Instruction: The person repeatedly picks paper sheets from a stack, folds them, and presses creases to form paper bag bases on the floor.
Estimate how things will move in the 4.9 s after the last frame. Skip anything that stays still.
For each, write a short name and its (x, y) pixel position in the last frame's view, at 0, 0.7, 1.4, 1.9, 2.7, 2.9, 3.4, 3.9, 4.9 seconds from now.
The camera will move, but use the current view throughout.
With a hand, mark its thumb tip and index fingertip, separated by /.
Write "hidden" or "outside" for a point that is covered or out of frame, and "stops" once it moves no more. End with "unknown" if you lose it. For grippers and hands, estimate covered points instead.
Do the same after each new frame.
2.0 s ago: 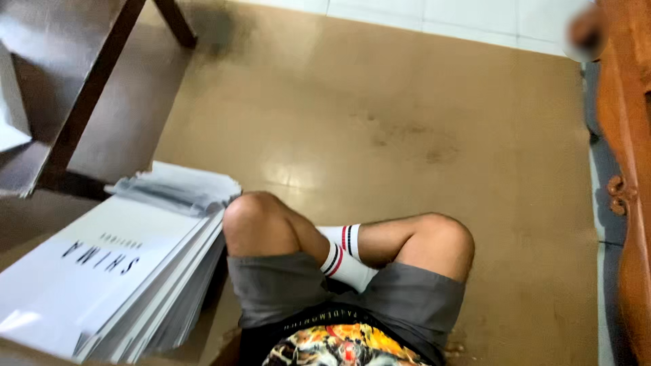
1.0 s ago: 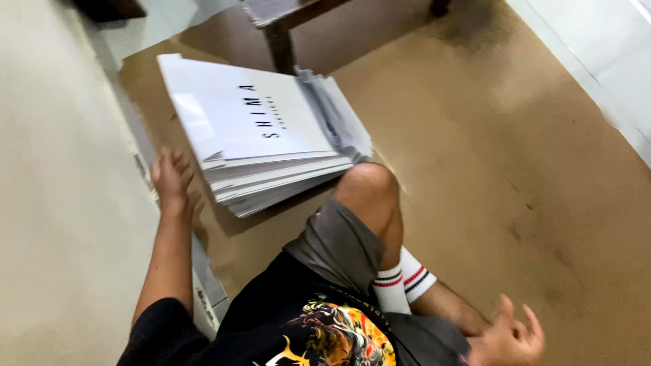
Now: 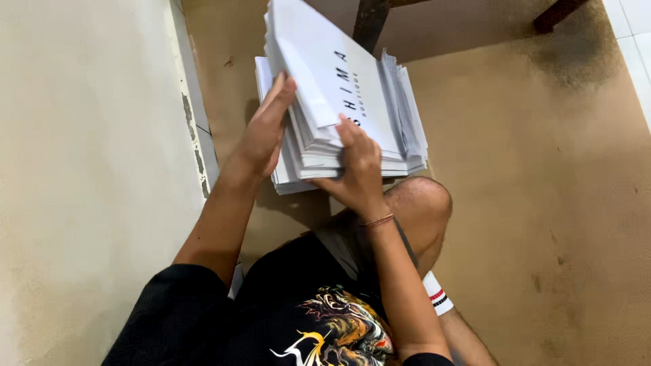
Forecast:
bunch of flat white SHIMA paper bags: (341, 102) (342, 95) (356, 83) (340, 84) (574, 219) (580, 281) (580, 320) (544, 293) (556, 250)
left hand: (290, 66)/(278, 61) (281, 71)/(300, 82) (342, 64)/(291, 72) (282, 76)/(284, 81) (520, 128)/(521, 111) (528, 216)/(533, 207) (509, 258)/(534, 225) (482, 254)/(511, 244) unknown
right hand: (305, 182)/(333, 125) (318, 160)/(339, 120) (310, 175)/(351, 115) (364, 213)/(405, 182) outside/(615, 283) (600, 349)/(631, 362) outside outside (522, 329)/(517, 299)

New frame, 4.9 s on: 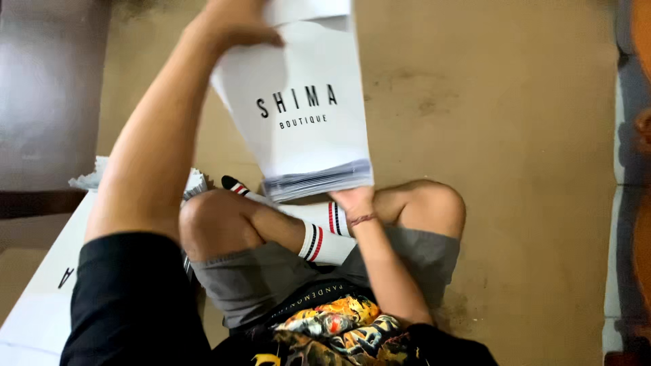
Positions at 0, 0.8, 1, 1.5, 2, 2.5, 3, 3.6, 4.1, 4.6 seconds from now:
bunch of flat white SHIMA paper bags: (300, 110) (324, 120) (321, 117) (322, 139) stops
white SHIMA paper bag: hidden (326, 101) (324, 99) (330, 121) (332, 145) (334, 172) (340, 149) (331, 140) (338, 128) (317, 136)
right hand: (370, 162)/(347, 152) (357, 156)/(372, 143) (355, 157)/(373, 143) (377, 103)/(380, 65) (403, 125)/(371, 100) (369, 206)/(375, 200) (370, 177)/(404, 153) (405, 142)/(400, 129) (365, 154)/(359, 141) (367, 147)/(383, 146)

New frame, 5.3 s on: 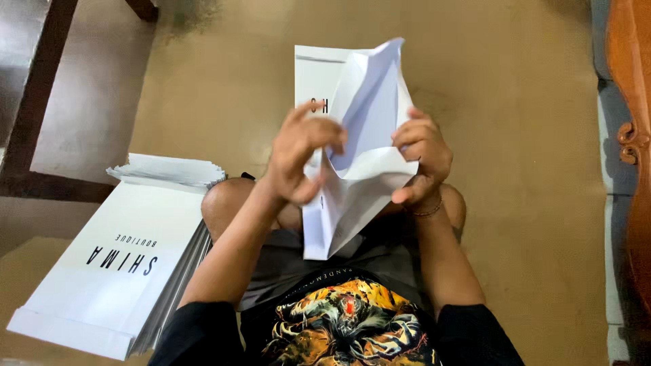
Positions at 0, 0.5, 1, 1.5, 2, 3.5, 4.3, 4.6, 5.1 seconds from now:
white SHIMA paper bag: (358, 158) (363, 139) (389, 126) (399, 147) (378, 107) (385, 172) (357, 194) (347, 150) (532, 144)
left hand: (333, 151)/(344, 153) (354, 160)/(340, 152) (363, 127)/(343, 95) (358, 128)/(363, 121) (357, 135)/(364, 140) (371, 153)/(377, 129) (274, 77)/(257, 73) (223, 47)/(221, 50) (333, 151)/(325, 140)
right hand: (384, 206)/(397, 163) (398, 154)/(390, 148) (394, 149)/(400, 153) (423, 142)/(441, 147) (380, 152)/(399, 151) (386, 153)/(385, 146) (439, 120)/(439, 125) (387, 175)/(389, 154) (521, 195)/(544, 182)

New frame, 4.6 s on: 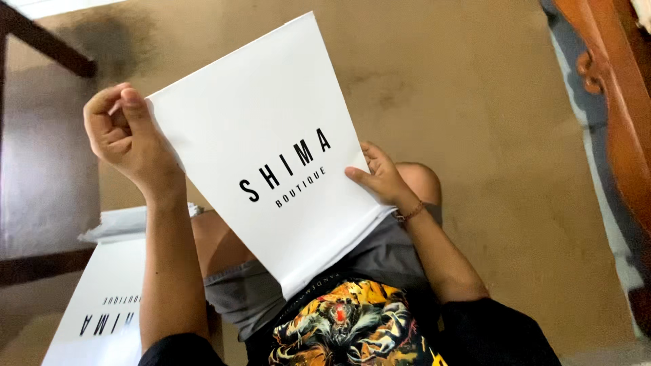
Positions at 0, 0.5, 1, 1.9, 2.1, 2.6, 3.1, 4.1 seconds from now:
white SHIMA paper bag: (280, 163) (487, 100) (470, 143) (459, 142) stops
white SHIMA paper bag: (238, 123) (238, 123) (238, 123) (222, 100) (184, 102) (189, 139) (212, 152) (223, 148)
left hand: (124, 93)/(126, 95) (294, 157)/(286, 149) (283, 168)/(269, 151) (268, 150)/(263, 143) (264, 158)/(262, 150) (234, 132)/(205, 100) (237, 113)/(242, 106) (210, 145)/(221, 126)
right hand: (350, 168)/(349, 147) (492, 152)/(512, 133) (485, 171)/(506, 166) (319, 169)/(322, 168) (317, 128)/(319, 100) (330, 85)/(306, 73) (319, 121)/(317, 115) (351, 109)/(340, 104)

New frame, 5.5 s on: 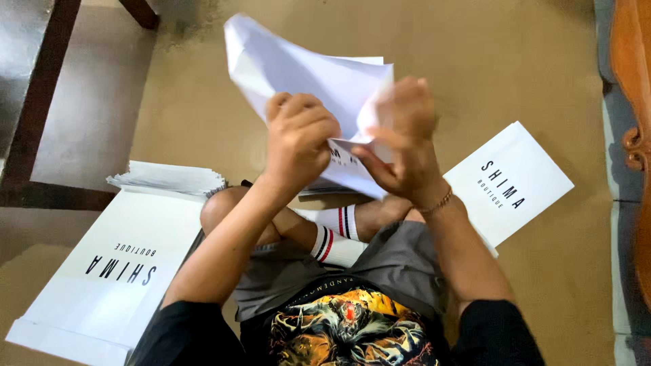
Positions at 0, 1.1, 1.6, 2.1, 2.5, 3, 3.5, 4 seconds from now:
white SHIMA paper bag: (320, 112) (367, 127) (398, 126) (371, 136) (351, 132) (354, 156) (357, 133) (370, 168)
left hand: (316, 129)/(330, 138) (374, 153)/(337, 160) (361, 136)/(363, 120) (314, 81)/(305, 63) (348, 135)/(355, 140) (354, 196)/(345, 147) (366, 148)/(322, 170) (352, 143)/(356, 133)
right hand: (354, 146)/(372, 123) (374, 124)/(406, 156) (379, 147)/(382, 134) (422, 131)/(449, 136) (358, 149)/(369, 138) (361, 170)/(387, 131) (370, 173)/(400, 182) (394, 164)/(376, 140)

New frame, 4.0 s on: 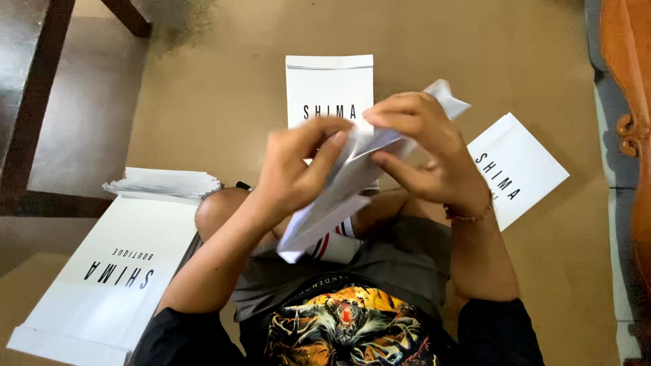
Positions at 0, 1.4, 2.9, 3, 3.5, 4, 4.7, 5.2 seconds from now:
white SHIMA paper bag: (358, 163) (477, 105) (490, 182) stops
white SHIMA paper bag: (330, 111) (330, 111) (335, 114) (332, 119) (324, 142) (324, 136) (329, 130) (333, 119)
left hand: (339, 139)/(343, 129) (257, 96)/(253, 67) (286, 157)/(285, 152) (282, 160)/(282, 155) (310, 137)/(308, 105) (296, 106)/(303, 93) (276, 130)/(286, 123) (305, 147)/(296, 143)
right hand: (382, 158)/(362, 134) (520, 146)/(537, 131) (367, 105)/(381, 60) (362, 89)/(375, 42) (379, 121)/(364, 98) (359, 155)/(360, 151) (402, 123)/(396, 116) (366, 133)/(360, 130)

